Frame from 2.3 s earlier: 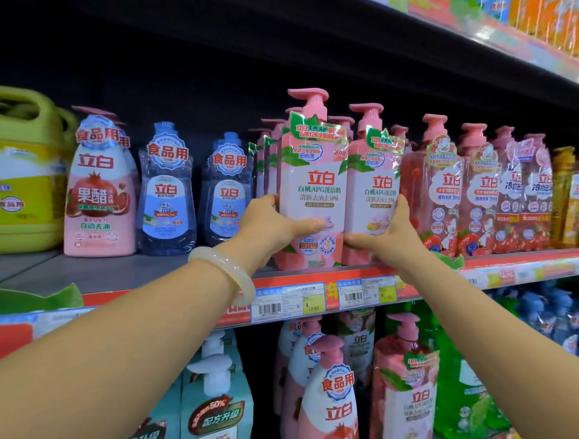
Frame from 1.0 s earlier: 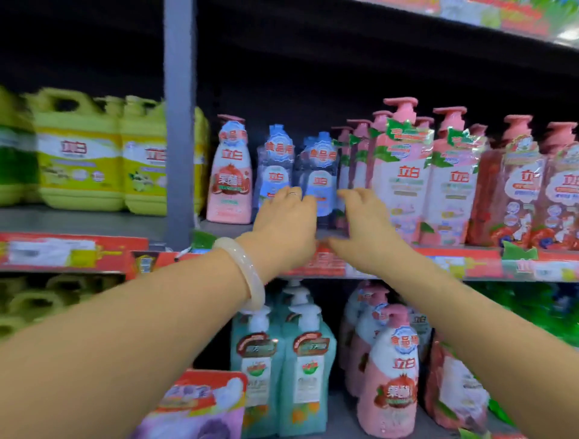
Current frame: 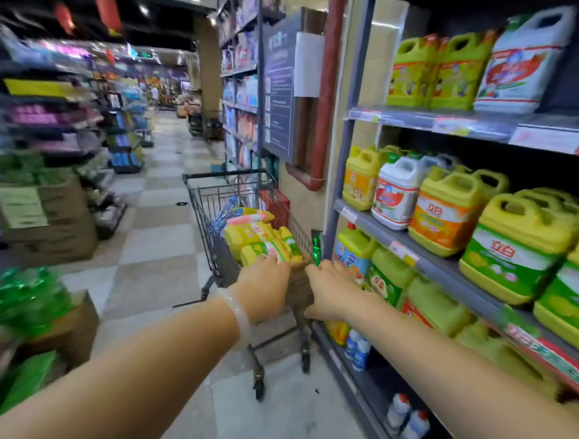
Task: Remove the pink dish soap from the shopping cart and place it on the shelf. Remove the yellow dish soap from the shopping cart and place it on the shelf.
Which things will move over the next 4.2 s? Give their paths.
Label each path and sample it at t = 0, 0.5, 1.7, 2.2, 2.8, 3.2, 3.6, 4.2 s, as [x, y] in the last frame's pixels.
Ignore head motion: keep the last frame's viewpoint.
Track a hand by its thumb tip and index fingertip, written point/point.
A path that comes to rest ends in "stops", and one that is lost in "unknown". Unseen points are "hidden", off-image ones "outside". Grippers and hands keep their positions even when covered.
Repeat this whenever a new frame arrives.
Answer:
yellow dish soap jug with green label: [268, 253] [268, 253] [267, 261] [269, 263] [281, 245] [282, 250] [291, 246] [327, 231]
left hand: [284, 298]/[282, 270] [236, 241]/[235, 230] [264, 244]/[262, 242] [264, 251]/[263, 245] [277, 235]/[278, 235] [277, 243]/[277, 238] [286, 239]/[286, 236] [320, 223]/[325, 223]
right hand: [301, 309]/[310, 274] [265, 251]/[272, 235] [264, 255]/[271, 260] [265, 255]/[273, 260] [278, 237]/[295, 245] [279, 245]/[297, 251] [287, 241]/[305, 248] [323, 226]/[347, 234]

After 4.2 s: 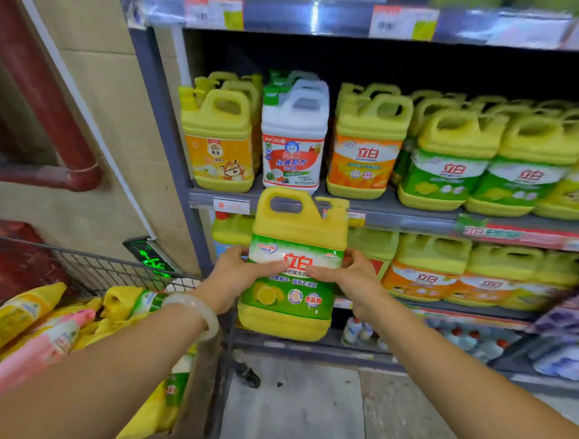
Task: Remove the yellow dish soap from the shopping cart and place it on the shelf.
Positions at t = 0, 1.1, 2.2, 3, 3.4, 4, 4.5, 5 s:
yellow dish soap jug with green label: [294, 267] outside outside outside outside stops
left hand: [287, 267]/[270, 255] outside outside outside outside [195, 290]/[160, 255] [54, 408]/[35, 390] [124, 359]/[115, 348]
right hand: [304, 270]/[328, 251] outside outside outside outside [221, 286]/[206, 247] [128, 379]/[135, 348] [155, 337]/[164, 329]

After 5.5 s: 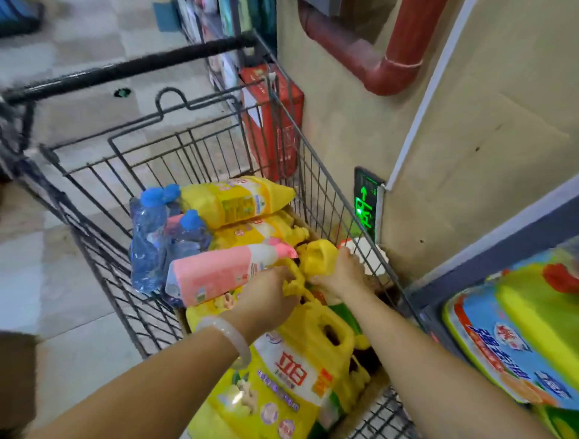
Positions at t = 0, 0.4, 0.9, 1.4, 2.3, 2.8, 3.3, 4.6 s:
yellow dish soap jug with green label: [330, 288] [341, 291] [391, 226] outside hidden hidden hidden hidden
left hand: [296, 290]/[293, 272] [315, 291]/[301, 275] [371, 286]/[358, 243] unknown
right hand: [309, 278]/[341, 251] [326, 288]/[355, 257] [417, 236]/[468, 179] unknown

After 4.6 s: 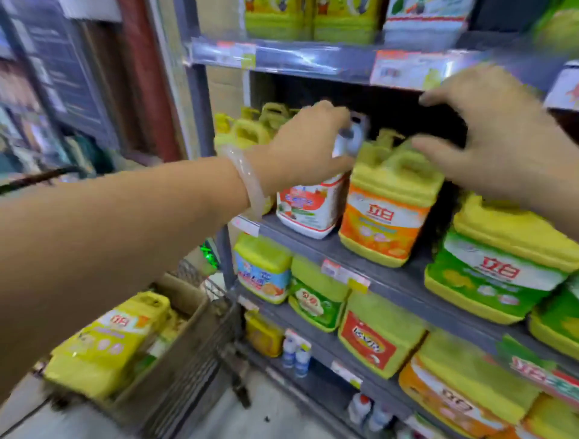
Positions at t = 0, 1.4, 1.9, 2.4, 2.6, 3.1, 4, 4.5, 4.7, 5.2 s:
yellow dish soap jug with green label: [154, 350] [154, 350] [154, 350] [154, 350] [131, 351] [132, 351] [126, 309] [146, 279] [153, 281] [125, 274]
yellow dish soap jug with yellow ginger label: [109, 344] [112, 338] [118, 298] [124, 294] [120, 288] [118, 286] [117, 287] [117, 296] [127, 302] [113, 336]
left hand: [360, 158]/[347, 129] [102, 334]/[98, 324] [110, 288]/[106, 270] [122, 310]/[129, 273] [123, 309]/[131, 272] [116, 310]/[125, 272] [120, 299]/[131, 272] [126, 320]/[137, 278] [130, 331]/[142, 291] [114, 310]/[124, 275]
right hand: [412, 135]/[423, 103] [104, 328]/[121, 334] [119, 290]/[130, 300] [149, 290]/[148, 304] [142, 315]/[162, 315] [136, 319]/[164, 309] [108, 300]/[129, 297] [129, 272]/[150, 269] [138, 272]/[162, 269] [110, 273]/[131, 263]

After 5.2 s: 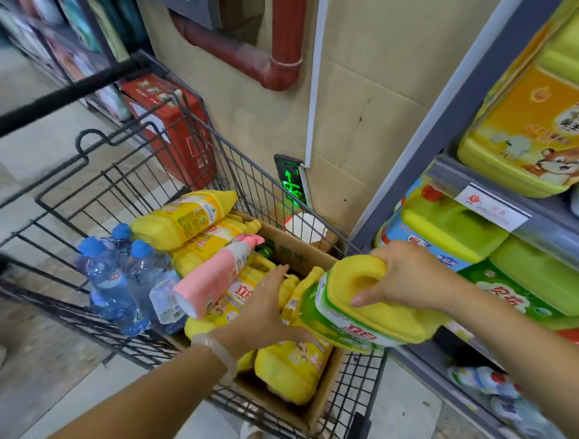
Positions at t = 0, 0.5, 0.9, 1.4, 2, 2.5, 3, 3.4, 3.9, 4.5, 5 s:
yellow dish soap jug with green label: [364, 306] [321, 253] [479, 269] hidden hidden hidden hidden hidden hidden hidden hidden
left hand: [316, 334]/[292, 264] [303, 301]/[303, 251] [433, 293]/[411, 233] unknown
right hand: [342, 304]/[367, 286] [365, 211]/[407, 133] [455, 331]/[473, 274] unknown

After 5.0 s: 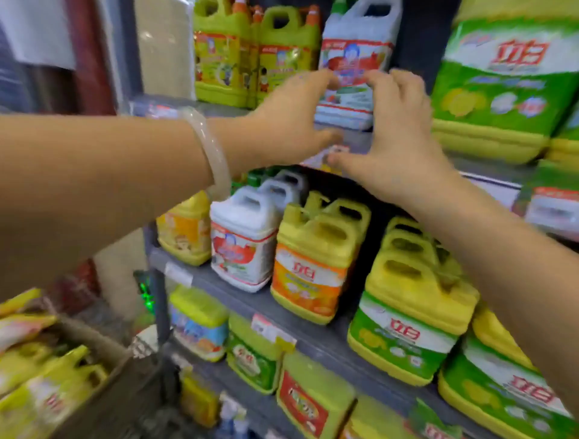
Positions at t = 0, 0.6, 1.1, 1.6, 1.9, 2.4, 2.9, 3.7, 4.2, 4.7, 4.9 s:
yellow dish soap jug with yellow ginger label: [50, 398] [50, 398] [50, 398] [30, 424] [42, 427] [50, 432] [40, 427] [62, 341] [168, 418] hidden hidden
left hand: [340, 126]/[335, 74] outside outside outside [19, 406]/[6, 409] [20, 420]/[18, 397] [14, 419]/[21, 398] outside/[32, 325] outside/[107, 400] unknown
right hand: [322, 155]/[362, 75] outside/[8, 337] outside/[13, 386] [1, 417]/[45, 377] [30, 417]/[54, 386] [49, 420]/[63, 409] [28, 420]/[54, 414] outside/[53, 337] outside unknown

